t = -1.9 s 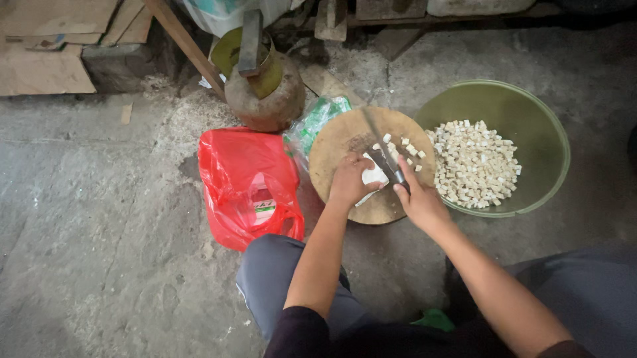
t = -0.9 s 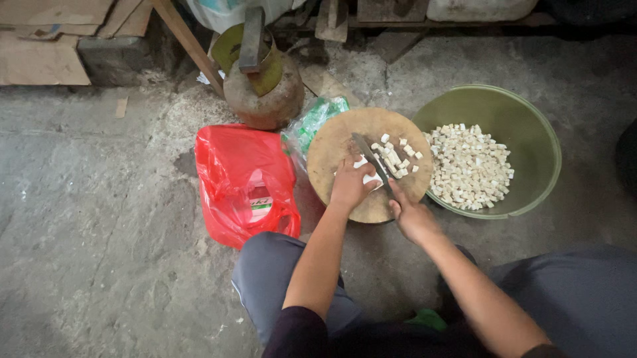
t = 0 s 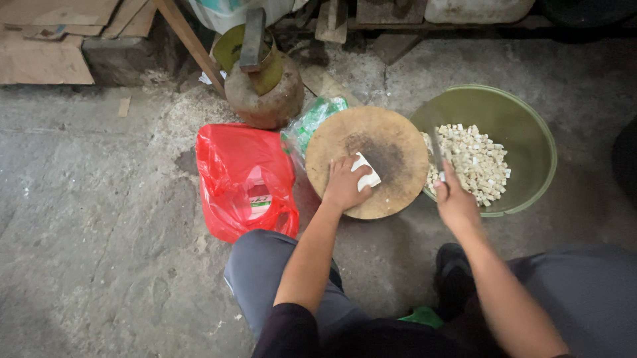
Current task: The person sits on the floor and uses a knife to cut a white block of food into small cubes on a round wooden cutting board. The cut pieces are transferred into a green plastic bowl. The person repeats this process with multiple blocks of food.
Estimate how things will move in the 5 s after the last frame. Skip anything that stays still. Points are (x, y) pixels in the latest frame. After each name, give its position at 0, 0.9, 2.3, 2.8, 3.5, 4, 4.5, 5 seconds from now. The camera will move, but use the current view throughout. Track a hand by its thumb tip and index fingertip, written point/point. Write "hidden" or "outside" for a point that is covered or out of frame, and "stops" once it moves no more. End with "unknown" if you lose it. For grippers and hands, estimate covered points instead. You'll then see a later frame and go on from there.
large knife with wooden handle: (438, 159) (379, 176) (371, 175) (374, 178) (382, 178) (433, 170) (368, 179) (378, 173)
left hand: (368, 189)/(370, 173) (369, 189)/(364, 166) (367, 190)/(359, 171) (368, 191)/(360, 175) (368, 190)/(359, 175) (359, 195)/(355, 172) stops
right hand: (438, 181)/(446, 158) (398, 216)/(395, 189) (386, 206)/(384, 183) (389, 208)/(389, 185) (394, 202)/(396, 183) (432, 198)/(442, 178) (385, 220)/(384, 194) (393, 205)/(394, 186)

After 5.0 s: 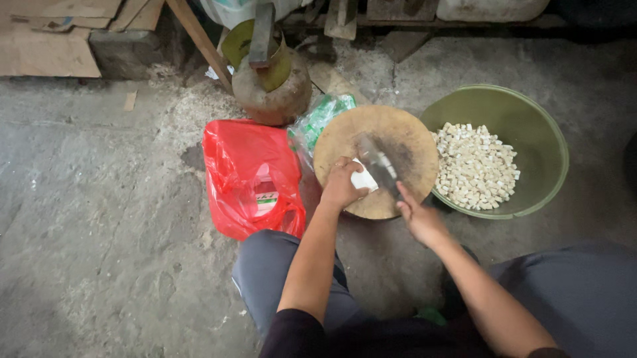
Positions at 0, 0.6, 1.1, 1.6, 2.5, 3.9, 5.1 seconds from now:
large knife with wooden handle: (384, 173) (367, 179) (422, 164) (438, 160) (391, 178) (378, 181) (365, 176)
right hand: (399, 206)/(401, 186) (385, 224)/(385, 197) (429, 193)/(435, 172) (438, 194)/(449, 172) (403, 216)/(407, 191) (390, 218)/(393, 193) (375, 209)/(376, 185)

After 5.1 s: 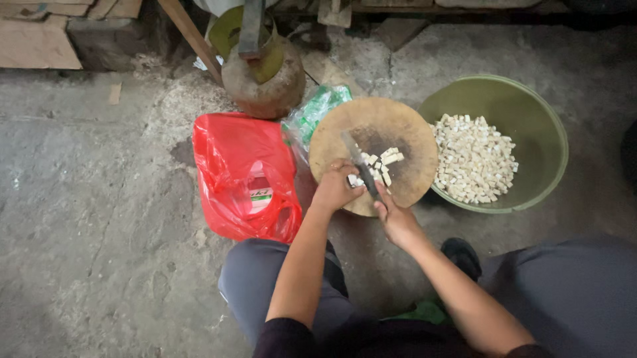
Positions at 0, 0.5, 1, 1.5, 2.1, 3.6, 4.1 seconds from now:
large knife with wooden handle: (363, 170) (412, 156) (417, 162) (387, 170) (392, 165) (397, 164) (389, 168)
left hand: (363, 190)/(356, 173) (394, 165)/(386, 147) (384, 155)/(377, 140) (361, 162)/(362, 152) (355, 152)/(353, 143) (379, 181)/(378, 143) (376, 184)/(364, 143)
right hand: (374, 204)/(374, 179) (417, 199)/(425, 175) (417, 205)/(426, 185) (393, 216)/(401, 192) (395, 215)/(403, 194) (410, 203)/(416, 182) (397, 213)/(403, 191)

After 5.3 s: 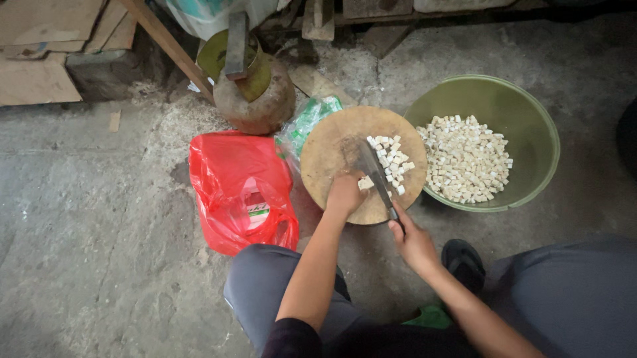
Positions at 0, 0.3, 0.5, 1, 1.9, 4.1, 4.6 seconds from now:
left hand: (367, 193)/(363, 177) (369, 197)/(361, 177) (364, 192)/(363, 183) (367, 192)/(366, 187) (368, 188)/(366, 184) (246, 208)/(255, 204) (264, 218)/(263, 207)
right hand: (391, 223)/(396, 201) (391, 222)/(391, 202) (393, 219)/(394, 197) (386, 222)/(383, 197) (392, 194)/(388, 176) unknown

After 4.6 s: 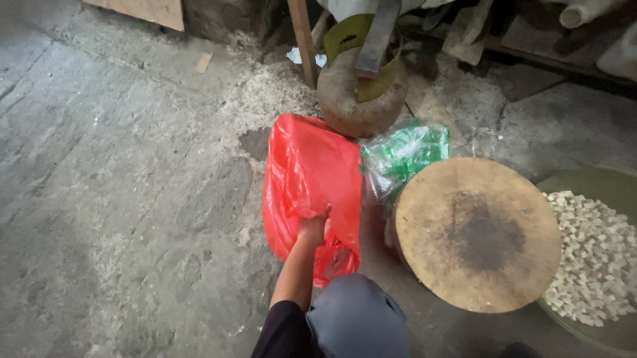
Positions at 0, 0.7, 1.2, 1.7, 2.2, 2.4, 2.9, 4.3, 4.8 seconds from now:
large knife with wooden handle: hidden outside outside outside outside outside outside outside (583, 357)
white block of tempeh: hidden hidden (281, 252) (446, 238) outside outside outside outside (548, 347)
clear plastic wrapper with green label: hidden hidden (281, 252) (446, 238) outside outside outside outside (548, 347)
left hand: (320, 232)/(322, 218) (337, 220)/(333, 217) (311, 223)/(302, 208) (426, 228)/(427, 198) outside/(609, 320) outside/(610, 322) outside/(623, 330) outside/(611, 325) (610, 343)/(585, 315)

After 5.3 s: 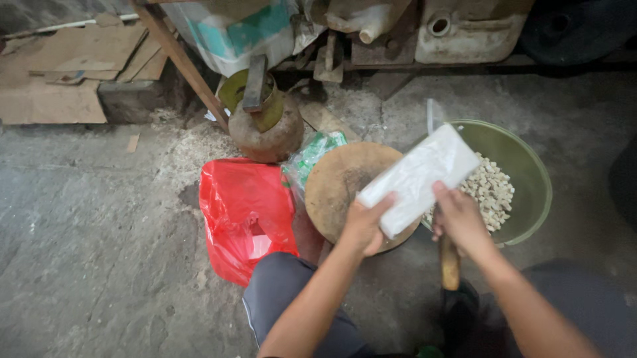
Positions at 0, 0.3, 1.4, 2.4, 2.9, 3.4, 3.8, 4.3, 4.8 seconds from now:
large knife with wooden handle: (444, 227) (435, 225) (401, 243) (381, 177) (390, 196) stops
white block of tempeh: (418, 180) (415, 180) (402, 178) (321, 165) (361, 183) (337, 173) (335, 203) (363, 211) (346, 210)
clear plastic wrapper with green label: (418, 180) (415, 181) (402, 177) (325, 167) (369, 182) (375, 256) (389, 184) (472, 66) (373, 133)
left hand: (379, 191)/(395, 176) (399, 195)/(394, 181) (346, 189)/(391, 178) (296, 175)/(310, 157) (351, 171)/(358, 163) (309, 167)/(326, 158) (315, 181)/(342, 166) (368, 193)/(346, 161) (364, 160)/(359, 118)
right hand: (434, 186)/(430, 202) (417, 198)/(421, 211) (393, 229)/(392, 245) (398, 205)/(394, 190) (381, 138)/(383, 136) (373, 308)/(378, 304) (437, 167)/(430, 176) (522, 74)/(522, 78) (397, 149)/(394, 145)

